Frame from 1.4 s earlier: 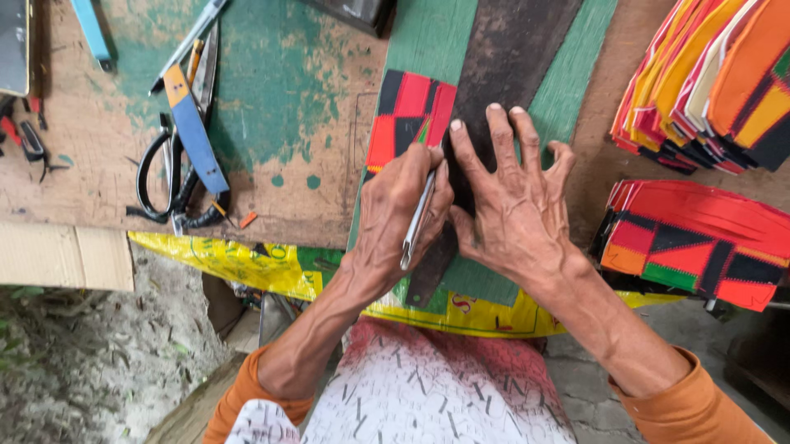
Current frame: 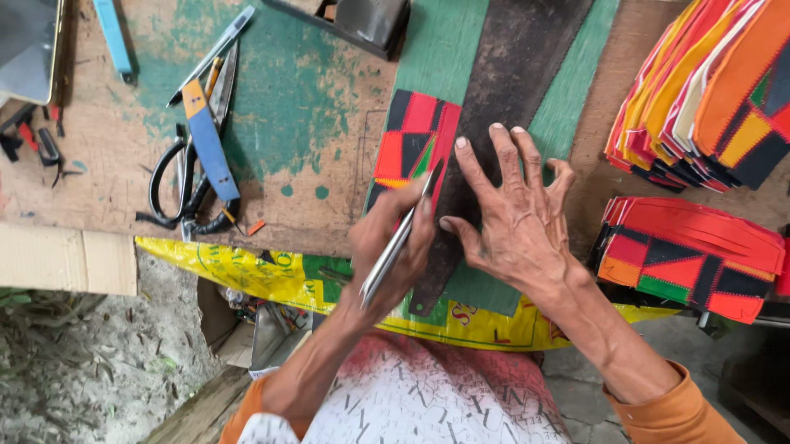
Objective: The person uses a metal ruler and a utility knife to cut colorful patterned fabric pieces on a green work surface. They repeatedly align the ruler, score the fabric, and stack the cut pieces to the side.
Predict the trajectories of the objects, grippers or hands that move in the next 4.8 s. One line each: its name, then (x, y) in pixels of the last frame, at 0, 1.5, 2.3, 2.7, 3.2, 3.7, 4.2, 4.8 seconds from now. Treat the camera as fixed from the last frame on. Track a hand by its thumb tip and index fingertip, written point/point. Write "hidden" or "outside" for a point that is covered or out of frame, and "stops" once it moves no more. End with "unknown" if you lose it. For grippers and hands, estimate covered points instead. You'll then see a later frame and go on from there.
silver utility knife: (397, 241) (430, 211) (368, 315) (302, 299) (298, 288) (362, 250) (381, 255) (388, 257)
dark metal saw blade: (509, 84) (509, 86) (506, 96) (552, 101) stops
red-edged patchwork fabric piece: (416, 154) (416, 154) (416, 154) (414, 166) (435, 205) (433, 223) stops
left hand: (425, 207)/(422, 185) (459, 172)/(445, 168) (394, 267)/(388, 248) (322, 264)/(322, 248) (319, 255)/(319, 238) (382, 220)/(380, 201) (402, 222)/(394, 209) (409, 223)/(400, 211)
right hand: (450, 227)/(462, 145) (461, 227)/(463, 142) (463, 203)/(455, 142) (438, 153)/(455, 95) (490, 261)/(496, 249) (445, 183)/(453, 153) (459, 184)/(444, 163) (458, 183)/(445, 160)

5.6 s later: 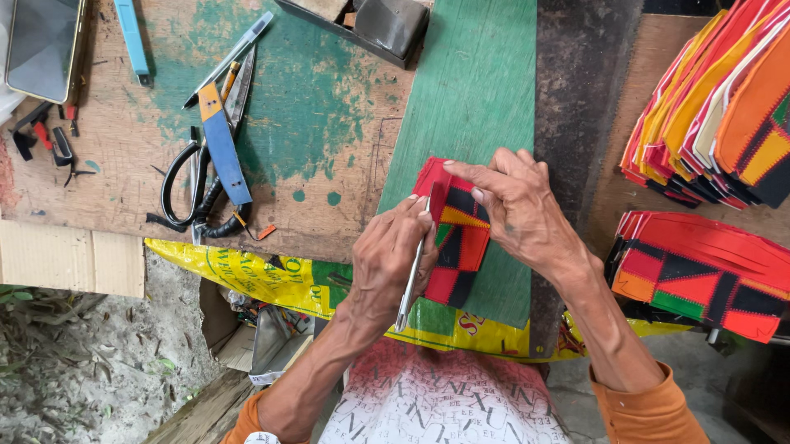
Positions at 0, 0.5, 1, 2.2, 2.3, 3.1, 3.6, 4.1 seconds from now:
silver utility knife: (413, 266) (414, 269) (402, 290) (402, 271) (402, 271) (411, 268) (403, 269) (406, 263)
left hand: (429, 227)/(421, 225) (428, 246)/(425, 227) (420, 261)/(415, 249) (423, 235)/(416, 225) (423, 235)/(416, 225) (426, 241)/(422, 229) (423, 241)/(415, 230) (426, 232)/(419, 224)

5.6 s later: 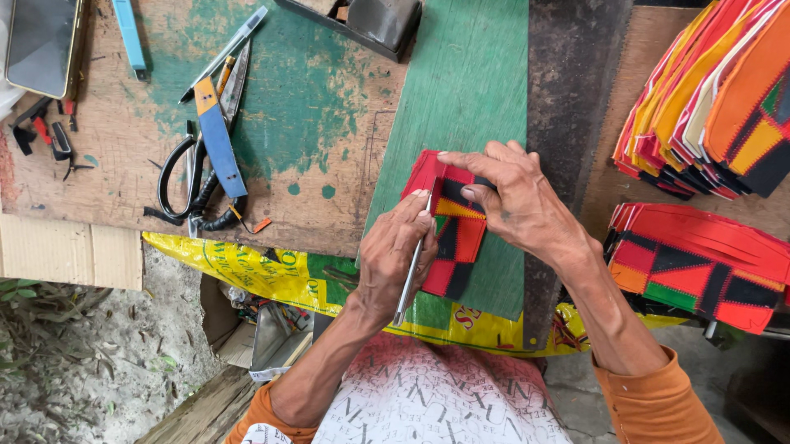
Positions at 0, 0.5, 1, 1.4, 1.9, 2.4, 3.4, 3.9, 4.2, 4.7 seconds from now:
silver utility knife: (415, 261) (421, 263) (416, 260) (389, 263) (402, 265) (406, 260) (412, 257) (397, 255) (352, 221) (378, 216)
red-edged patchwork fabric piece: (446, 224) (447, 225) (445, 226) (442, 229) (441, 229) (445, 226) (444, 229) (444, 227) (448, 235) (461, 260)
left hand: (431, 228)/(426, 213) (433, 224)/(430, 214) (431, 237)/(429, 219) (419, 232)/(411, 228) (423, 232)/(416, 223) (428, 228)/(422, 219) (432, 230)/(426, 222) (421, 246)/(409, 237) (372, 227)/(375, 200) (422, 236)/(424, 211)
right hand: (468, 192)/(442, 157) (469, 190)/(442, 155) (467, 194)/(440, 157) (466, 193)/(439, 159) (467, 194)/(438, 159) (470, 193)/(441, 157) (469, 192)/(441, 159) (469, 192)/(444, 155) (472, 198)/(471, 184) (483, 249)/(495, 200)

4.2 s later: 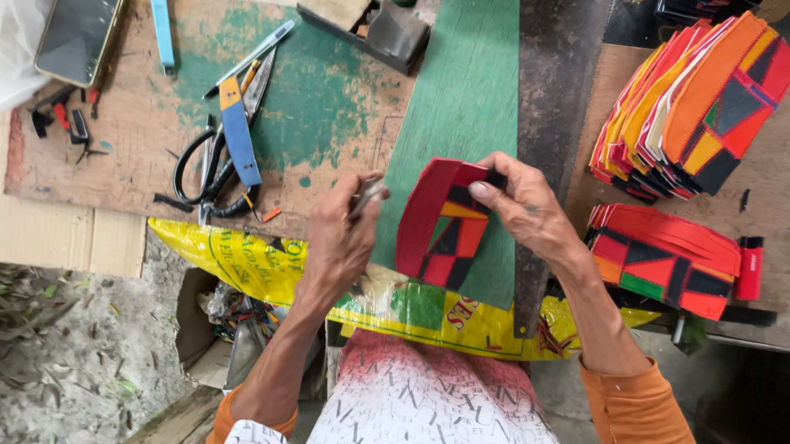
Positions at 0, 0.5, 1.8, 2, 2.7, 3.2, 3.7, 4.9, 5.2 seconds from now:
silver utility knife: (367, 197) (384, 203) (394, 217) (408, 225) (373, 208) (446, 267) (373, 227) (292, 212) (242, 170)
dark metal saw blade: (553, 121) (553, 121) (553, 121) (553, 121) (553, 121) (553, 121) (506, 95) (457, 81) (433, 55)
red-edged patchwork fabric piece: (447, 223) (461, 240) (479, 226) (481, 232) (681, 265) (667, 247) stops
orange-edged patchwork fabric piece: (725, 104) (725, 104) (725, 104) (725, 104) (725, 104) (725, 104) (725, 104) (782, 102) (605, 135)
left hand: (386, 201)/(387, 182) (425, 220)/(426, 202) (440, 239)/(434, 212) (447, 254)/(445, 232) (406, 217)/(403, 198) (462, 282)/(459, 290) (405, 255)/(401, 240) (332, 203)/(337, 198) (289, 172)/(296, 171)
right hand: (469, 191)/(467, 180) (480, 229)/(489, 191) (494, 228)/(516, 183) (505, 237)/(526, 202) (717, 311)/(744, 295) (558, 318)/(534, 309) (758, 128)/(764, 82) outside unknown

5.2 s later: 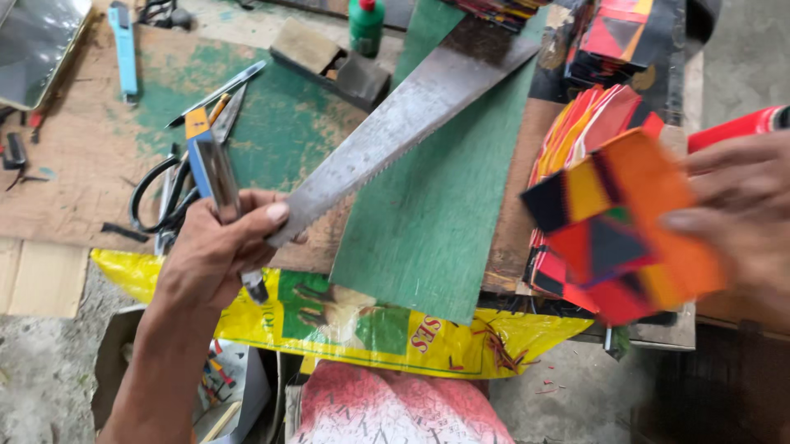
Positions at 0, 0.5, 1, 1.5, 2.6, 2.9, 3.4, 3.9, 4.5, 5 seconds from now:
silver utility knife: (228, 210) (243, 228) (245, 229) (334, 285) (357, 312) (354, 311) stops
dark metal saw blade: (405, 121) (406, 132) (409, 135) (451, 150) (463, 150) (464, 154) (462, 156) stops
orange-edged patchwork fabric piece: (542, 186) (400, 215) (398, 211) (393, 203) stops
left hand: (276, 212)/(280, 212) (287, 218)/(294, 217) (290, 226)/(298, 222) (371, 292)/(374, 296) (390, 309)/(391, 324) stops

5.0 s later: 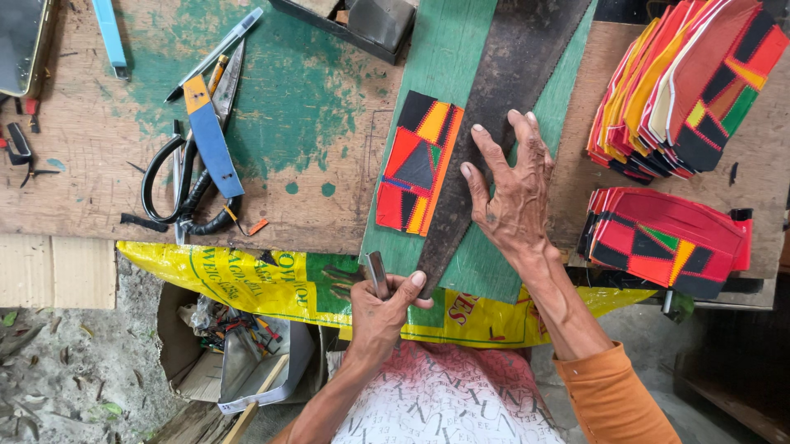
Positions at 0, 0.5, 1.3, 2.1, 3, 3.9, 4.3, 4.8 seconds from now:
silver utility knife: (378, 281) (379, 283) (378, 284) (363, 299) (381, 286) (379, 285) (382, 287) (363, 300)
left hand: (419, 273)/(421, 294) (420, 279)/(422, 292) (418, 280)/(419, 296) (402, 272)/(392, 244) (421, 283)/(421, 294) (418, 283)/(420, 293) (411, 290)/(410, 300) (398, 269)/(393, 250)
right hand: (467, 167)/(478, 129) (467, 169)/(477, 132) (462, 175)/(470, 133) (443, 226)/(465, 145) stops

